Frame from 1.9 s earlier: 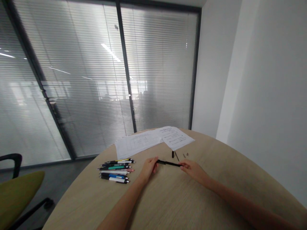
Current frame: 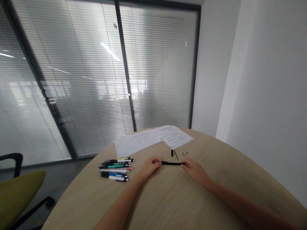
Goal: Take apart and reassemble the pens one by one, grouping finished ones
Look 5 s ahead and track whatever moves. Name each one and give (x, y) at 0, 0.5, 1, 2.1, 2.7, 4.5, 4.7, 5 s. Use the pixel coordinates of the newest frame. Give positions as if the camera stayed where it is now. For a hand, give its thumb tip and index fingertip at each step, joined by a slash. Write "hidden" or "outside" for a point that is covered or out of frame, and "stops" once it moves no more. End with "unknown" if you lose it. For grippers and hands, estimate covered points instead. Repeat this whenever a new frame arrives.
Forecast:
black pen barrel: (170, 164) (169, 164) (168, 164) (168, 163) (158, 158) (176, 157) (180, 158) (177, 167)
left hand: (162, 163)/(161, 164) (162, 165)/(162, 164) (162, 162)/(160, 163) (163, 164)/(163, 162) (156, 152)/(155, 154) (171, 152)/(170, 154) (172, 159)/(170, 161) (170, 179)/(173, 175)
right hand: (182, 166)/(180, 165) (181, 168)/(178, 166) (180, 169)/(180, 169) (182, 167)/(180, 166) (184, 166)/(179, 162) (185, 162)/(183, 168) (187, 159)/(185, 165) (182, 163)/(181, 165)

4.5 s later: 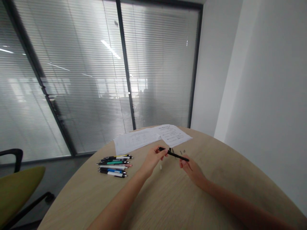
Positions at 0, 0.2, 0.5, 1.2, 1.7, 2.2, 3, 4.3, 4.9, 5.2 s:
black pen barrel: (174, 155) (177, 156) (174, 164) (153, 163) (159, 171) (161, 174) (164, 176) (157, 168) (158, 170) (161, 172)
black pen grip sleeve: (170, 149) (170, 149) (170, 149) (170, 149) (170, 149) (170, 149) (170, 149) (170, 149) (173, 158) (174, 165)
small white pen plunger: (161, 167) (161, 167) (161, 167) (161, 168) (171, 167) (172, 171) hidden hidden hidden hidden
left hand: (169, 150)/(167, 152) (169, 156)/(167, 158) (167, 176)/(170, 172) (148, 170)/(153, 170) (154, 173)/(155, 174) (157, 176)/(157, 178) (158, 179)/(159, 179) (154, 173)/(154, 174) (155, 175)/(156, 176) (156, 177)/(157, 177)
right hand: (182, 160)/(180, 165) (184, 157)/(182, 163) (179, 161)/(178, 162) (163, 171)/(161, 167) (174, 169)/(171, 169) (176, 173)/(174, 174) (175, 175)/(171, 173) (174, 154)/(171, 147) (177, 157)/(176, 156) (179, 166)/(179, 164)

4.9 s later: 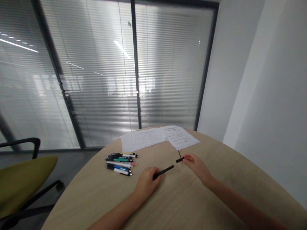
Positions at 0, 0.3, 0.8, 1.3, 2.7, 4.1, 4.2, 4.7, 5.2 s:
black pen barrel: (164, 171) (166, 173) (167, 175) (168, 180) (167, 177) (162, 174) (165, 177) (164, 168) (162, 166)
black pen grip sleeve: (179, 160) (181, 168) (180, 170) (177, 178) hidden hidden hidden hidden hidden
thin ink refill: (180, 154) (180, 154) (180, 154) (180, 154) (176, 159) (183, 175) (184, 178) (173, 158) hidden
left hand: (160, 176)/(161, 176) (161, 178)/(162, 178) (162, 179)/(162, 179) (164, 183)/(164, 183) (163, 181)/(163, 181) (157, 176)/(158, 175) (160, 179)/(160, 179) (161, 172)/(162, 177) (161, 171)/(162, 174)
right hand: (183, 160)/(182, 159) (186, 169)/(185, 167) (184, 172)/(184, 170) (178, 181)/(180, 179) (188, 161)/(185, 163) (197, 177)/(194, 180) (195, 178)/(193, 182) (194, 173)/(190, 169) (190, 159)/(190, 160)

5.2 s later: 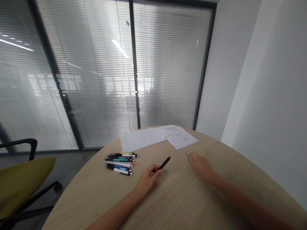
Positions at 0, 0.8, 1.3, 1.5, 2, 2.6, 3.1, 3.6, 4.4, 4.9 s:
black pen barrel: (162, 165) (157, 161) (164, 171) (167, 175) (168, 176) (168, 176) (169, 178) (171, 181) (163, 165) (167, 172)
small pen spring: (187, 155) (187, 155) (186, 165) (187, 172) (185, 176) (185, 175) (185, 178) (185, 181) (172, 156) (179, 166)
metal pen tip cone: (191, 154) (191, 154) (191, 154) (191, 154) (191, 154) (191, 154) (191, 154) (191, 154) (191, 154) (185, 162)
left hand: (161, 170)/(162, 173) (157, 164)/(159, 170) (161, 174)/(162, 174) (162, 178)/(163, 177) (163, 179)/(164, 178) (164, 179)/(164, 178) (164, 180)/(165, 179) (167, 183)/(166, 183) (161, 170)/(162, 175) (163, 177)/(164, 177)
right hand: (189, 158)/(190, 159) (188, 155)/(189, 158) (190, 166)/(189, 168) (190, 175)/(189, 176) (189, 177)/(188, 178) (190, 177)/(188, 178) (189, 178)/(187, 179) (187, 182)/(185, 183) (194, 156)/(192, 151) (186, 162)/(184, 162)

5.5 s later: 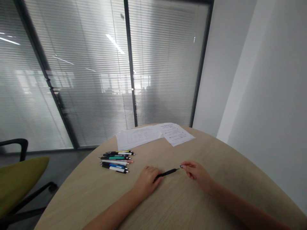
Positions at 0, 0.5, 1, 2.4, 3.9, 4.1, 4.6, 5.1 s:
black pen barrel: (166, 173) (166, 174) (167, 175) (168, 176) stops
metal pen tip cone: (181, 167) (180, 169) (180, 170) (181, 172) (180, 173) (181, 176) (180, 174) (180, 173)
right hand: (182, 167)/(181, 167) (180, 171)/(180, 170) (180, 172)/(179, 170) (179, 174)/(179, 172) (178, 176)/(177, 172) (179, 176)/(181, 181) (178, 174)/(177, 175) (180, 170)/(180, 179)

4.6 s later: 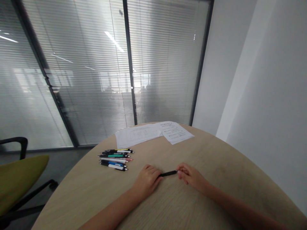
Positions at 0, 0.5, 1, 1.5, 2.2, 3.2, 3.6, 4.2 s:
black pen barrel: (167, 174) (167, 174) (168, 176) (168, 177) (169, 176) (167, 175) (167, 167) (167, 175)
left hand: (162, 177)/(161, 178) (163, 178)/(162, 178) (164, 179)/(163, 179) (164, 180)/(163, 180) (164, 180)/(163, 180) (163, 178)/(162, 176) (159, 171)/(160, 168) (169, 178)/(170, 179)
right hand: (177, 171)/(176, 172) (179, 168)/(179, 177) (179, 170)/(182, 181) (178, 171)/(182, 180) (178, 171)/(183, 182) (178, 170)/(182, 178) (183, 163)/(184, 172) (175, 180)/(167, 171)

